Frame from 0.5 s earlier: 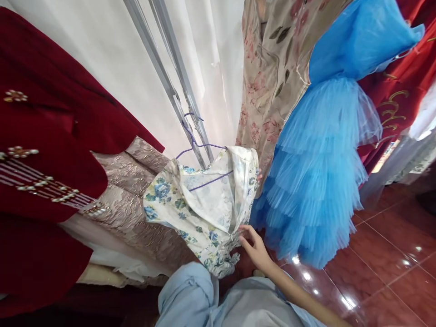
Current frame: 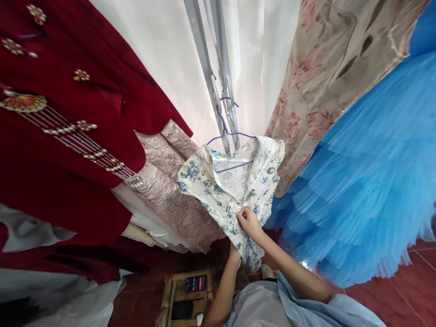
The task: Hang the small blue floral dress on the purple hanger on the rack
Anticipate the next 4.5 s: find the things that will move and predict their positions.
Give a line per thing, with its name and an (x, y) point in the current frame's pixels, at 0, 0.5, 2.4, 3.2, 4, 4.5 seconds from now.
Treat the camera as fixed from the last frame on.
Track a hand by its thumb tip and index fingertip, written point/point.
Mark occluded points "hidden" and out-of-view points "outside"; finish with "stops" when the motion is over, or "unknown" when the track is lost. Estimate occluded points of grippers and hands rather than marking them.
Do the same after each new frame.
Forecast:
small blue floral dress: (233, 195) (236, 193) (245, 178) (244, 192) (264, 228) (209, 187)
left hand: (239, 232)/(243, 228) (250, 236)/(247, 230) (230, 134)/(230, 142) (212, 177)/(215, 183) (233, 260)/(238, 237) (154, 136)/(157, 135)
right hand: (237, 214)/(240, 217) (247, 211)/(249, 211) (232, 176)/(232, 182) (219, 210)/(214, 199) (249, 159)/(241, 152) (251, 163)/(250, 164)

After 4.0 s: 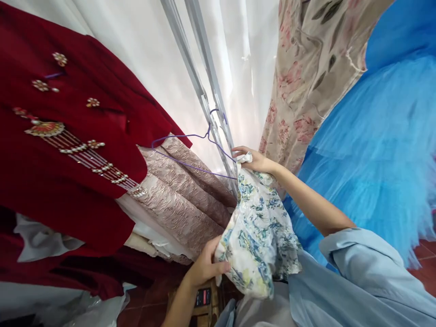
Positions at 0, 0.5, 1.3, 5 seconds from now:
small blue floral dress: (258, 232) (205, 194) (223, 189) (232, 211)
left hand: (227, 264)/(234, 242) (155, 150)/(158, 148) (167, 157)/(169, 155) (179, 205)/(187, 199)
right hand: (242, 166)/(234, 160) (242, 169)/(242, 171) unknown

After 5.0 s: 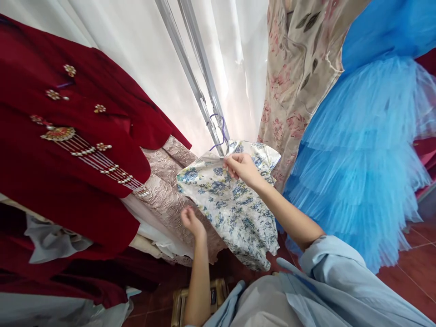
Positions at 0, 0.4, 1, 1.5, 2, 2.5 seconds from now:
small blue floral dress: (233, 202) (234, 190) (233, 180) (228, 195) (250, 243) (255, 209)
left hand: (182, 202)/(190, 196) (228, 159)/(229, 164) (224, 140)/(222, 147) (174, 161)/(178, 175) (252, 230)/(254, 229) (218, 227)/(220, 229)
right hand: (222, 155)/(223, 167) (222, 165)/(228, 177) (235, 201)/(240, 208) (228, 214)/(227, 208) (254, 215)/(256, 220) (255, 153)/(247, 157)

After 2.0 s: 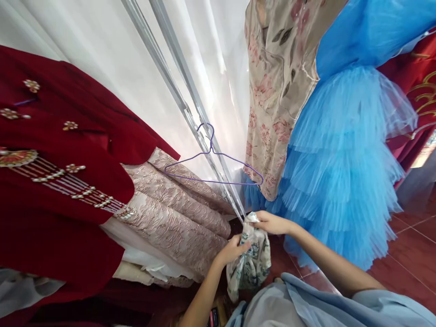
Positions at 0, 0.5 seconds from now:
small blue floral dress: (249, 256) (251, 219)
left hand: (251, 242)/(253, 239) (214, 243)/(216, 245)
right hand: (250, 225)/(253, 230) (245, 162)/(238, 165)

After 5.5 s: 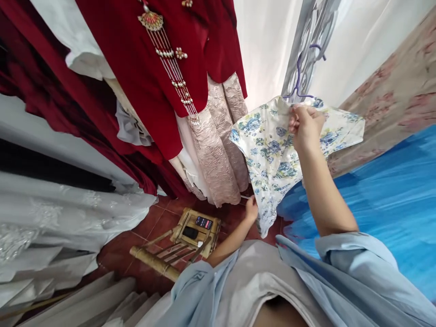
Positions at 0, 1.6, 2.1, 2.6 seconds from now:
small blue floral dress: (283, 154) (258, 156) (269, 203) (295, 199)
left hand: (261, 198)/(259, 196) (222, 88)/(225, 107) (278, 183)/(279, 188) (273, 192)/(275, 196)
right hand: (296, 102)/(292, 114) (259, 175)/(259, 174) (277, 193)/(281, 201) (307, 169)/(302, 175)

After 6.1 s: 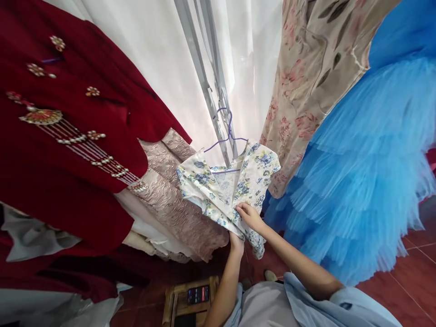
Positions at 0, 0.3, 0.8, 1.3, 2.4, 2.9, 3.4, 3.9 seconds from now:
small blue floral dress: (230, 195) (230, 192) (234, 191) (233, 185) (239, 192) (238, 179) (244, 194) (268, 240)
left hand: (228, 217)/(236, 211) (239, 227)/(238, 220) (238, 229)/(234, 223) (245, 226)/(246, 226) (236, 150)/(236, 155) (223, 140)/(219, 145) unknown
right hand: (236, 209)/(236, 213) (232, 211)/(234, 214) (241, 213)/(245, 218) (241, 223)/(246, 231) (233, 155)/(236, 162) (242, 204)/(244, 208) (225, 212)/(226, 196) (275, 210)/(271, 213)

